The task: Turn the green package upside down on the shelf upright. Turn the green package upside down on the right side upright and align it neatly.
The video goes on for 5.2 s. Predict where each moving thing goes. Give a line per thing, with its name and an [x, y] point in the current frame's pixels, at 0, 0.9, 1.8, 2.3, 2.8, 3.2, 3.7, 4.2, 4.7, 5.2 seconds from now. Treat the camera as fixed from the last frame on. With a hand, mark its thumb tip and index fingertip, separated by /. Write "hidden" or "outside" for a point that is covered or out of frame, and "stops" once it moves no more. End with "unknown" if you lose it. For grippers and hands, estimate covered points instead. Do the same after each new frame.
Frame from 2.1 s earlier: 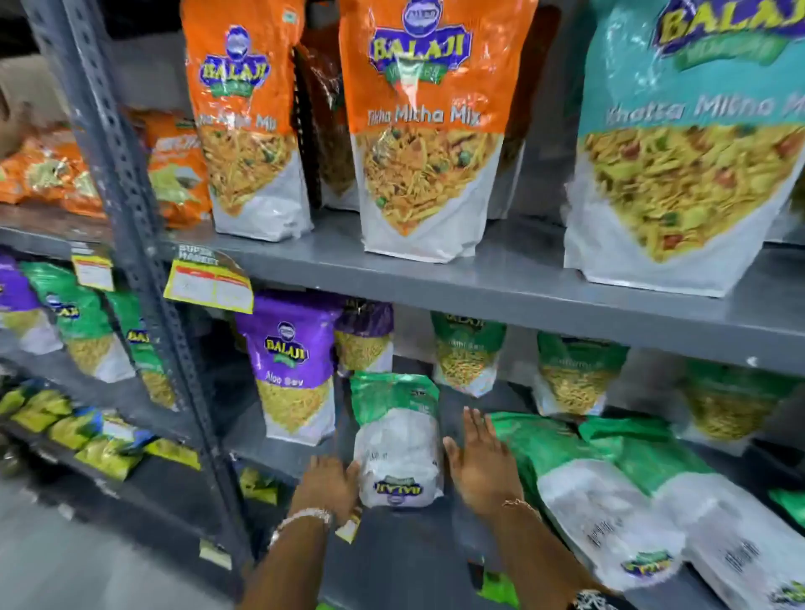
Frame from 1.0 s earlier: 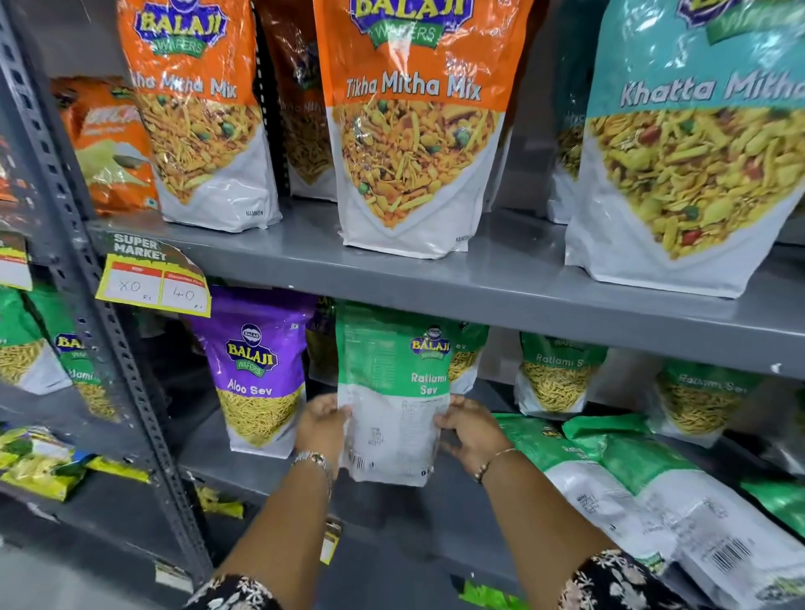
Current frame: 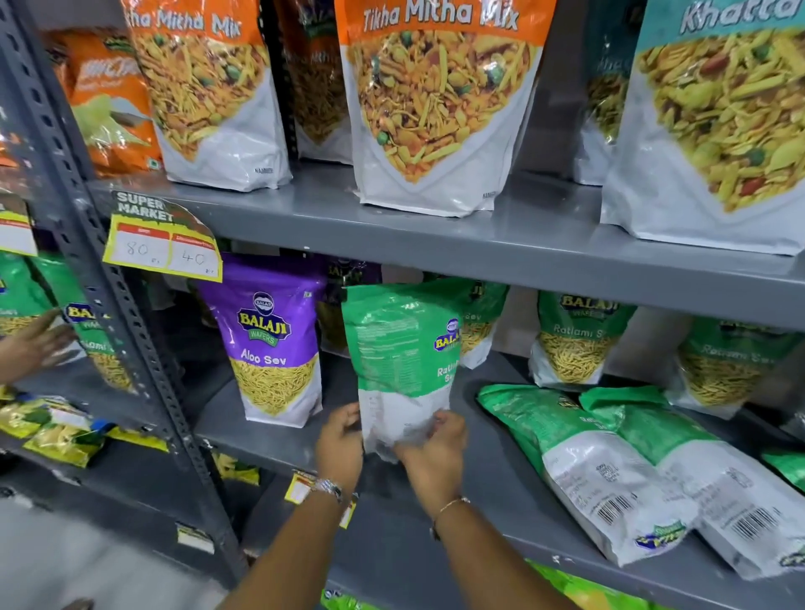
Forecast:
green Ratlami Sev pouch: [405, 367] [404, 359] [376, 359] stops
green Ratlami Sev pouch: [589, 468] [589, 468] [583, 470] [545, 466] [560, 388] [562, 398] [560, 402] [572, 397] [567, 400] [560, 405]
left hand: [363, 437]/[367, 412] [364, 461]/[365, 409] [564, 494]/[566, 506] [492, 484]/[498, 478] [503, 410]/[499, 400] [512, 436]/[530, 412] [509, 507]/[522, 456] [479, 447]/[480, 419] [513, 420]/[520, 400] [502, 458]/[509, 426]
right hand: [391, 450]/[427, 420] [421, 444]/[419, 396] [665, 462]/[665, 471] [592, 474]/[608, 479] [622, 426]/[624, 416] [618, 493]/[613, 481] [522, 496]/[563, 430] [586, 487]/[587, 440] [588, 486]/[588, 459] [623, 491]/[615, 457]

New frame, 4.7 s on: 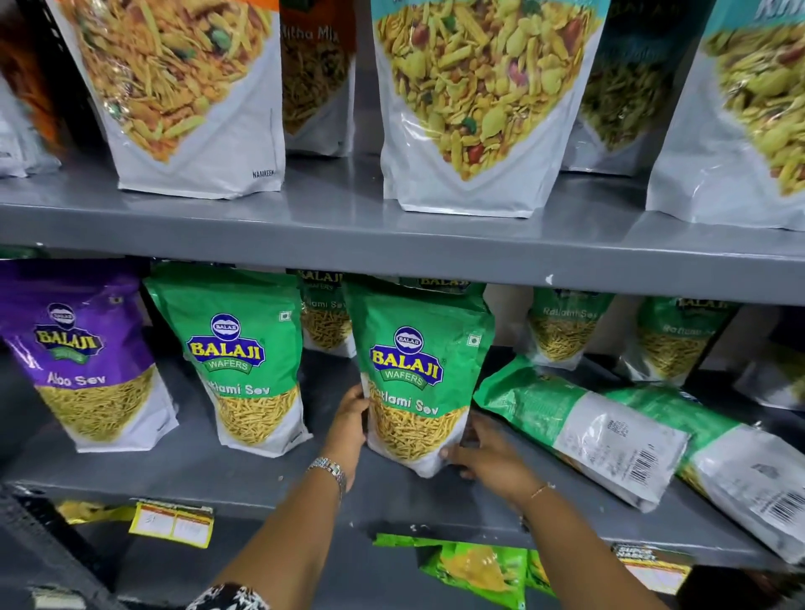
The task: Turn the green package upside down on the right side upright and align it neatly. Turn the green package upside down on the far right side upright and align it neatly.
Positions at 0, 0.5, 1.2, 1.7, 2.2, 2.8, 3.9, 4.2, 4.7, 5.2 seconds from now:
green Ratlami Sev pouch: [415, 375] [405, 377] [369, 380] stops
green Ratlami Sev pouch: [585, 430] [585, 430] [547, 440] [550, 445] [565, 394] [571, 393] [597, 396] [609, 393] stops
green Ratlami Sev pouch: [729, 463] [729, 463] [729, 463] [729, 463] [729, 463] [729, 463] [729, 463] [729, 463] [703, 479] [710, 476]
left hand: [370, 403]/[377, 382] [358, 442]/[367, 409] [554, 472]/[559, 477] [546, 470]/[542, 463] [531, 416]/[540, 411] [544, 447]/[546, 410] [538, 459]/[540, 420] [525, 467]/[515, 427] [654, 532]/[647, 502] [696, 497]/[705, 489]
right hand: [440, 453]/[445, 427] [470, 451]/[466, 420] [651, 422]/[656, 436] [632, 479]/[630, 469] [641, 444]/[639, 416] [579, 494]/[605, 454] [618, 482]/[614, 447] [656, 467]/[648, 432] [763, 450]/[777, 459] [790, 484]/[784, 485]

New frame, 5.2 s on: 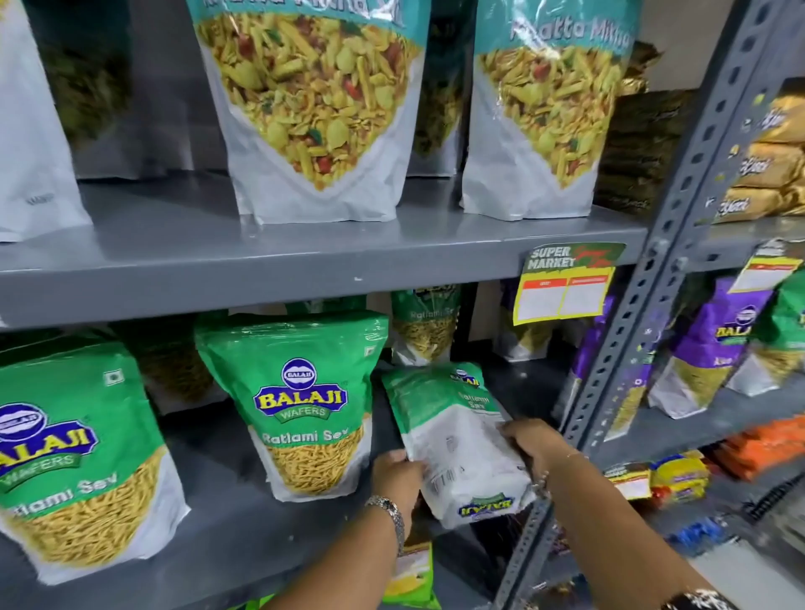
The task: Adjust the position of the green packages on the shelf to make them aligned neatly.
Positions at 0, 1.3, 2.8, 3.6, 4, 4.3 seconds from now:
green Ratlami Sev pouch: [455, 443] [456, 371] [471, 371] stops
left hand: [428, 472]/[432, 462] [422, 499]/[443, 444] [417, 401]/[425, 411] [268, 500]/[267, 445] [275, 513]/[263, 454] [275, 518]/[263, 458]
right hand: [497, 433]/[493, 436] [427, 455]/[487, 415] [488, 431]/[494, 403] [337, 513]/[346, 456] [339, 518]/[349, 455] [338, 521]/[350, 460]

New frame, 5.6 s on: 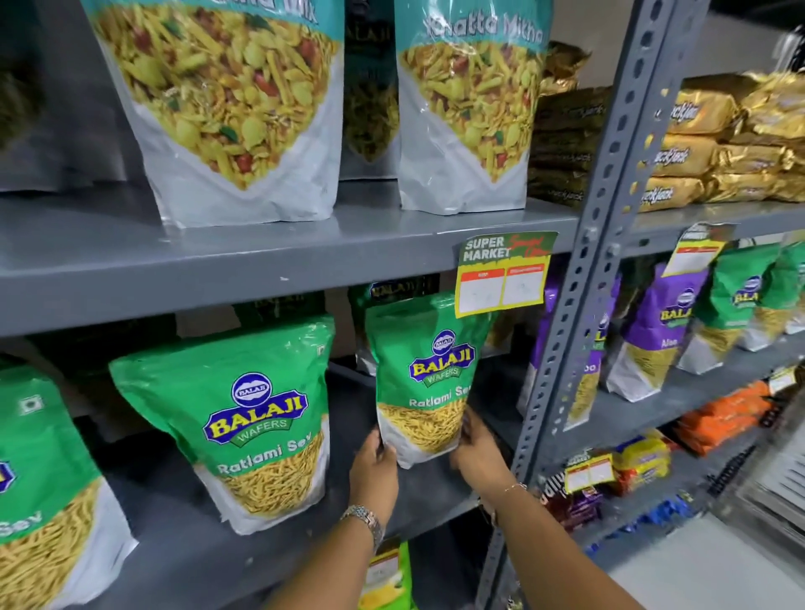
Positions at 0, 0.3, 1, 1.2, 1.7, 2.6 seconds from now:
green Ratlami Sev pouch: [50, 491] [50, 491] [50, 491] [50, 491] [30, 492] [57, 488]
left hand: [391, 448]/[394, 429] [393, 446]/[395, 422] outside outside outside outside
right hand: [446, 433]/[451, 404] [436, 438]/[448, 403] outside/[163, 549] [118, 581]/[146, 499] outside/[105, 545] outside

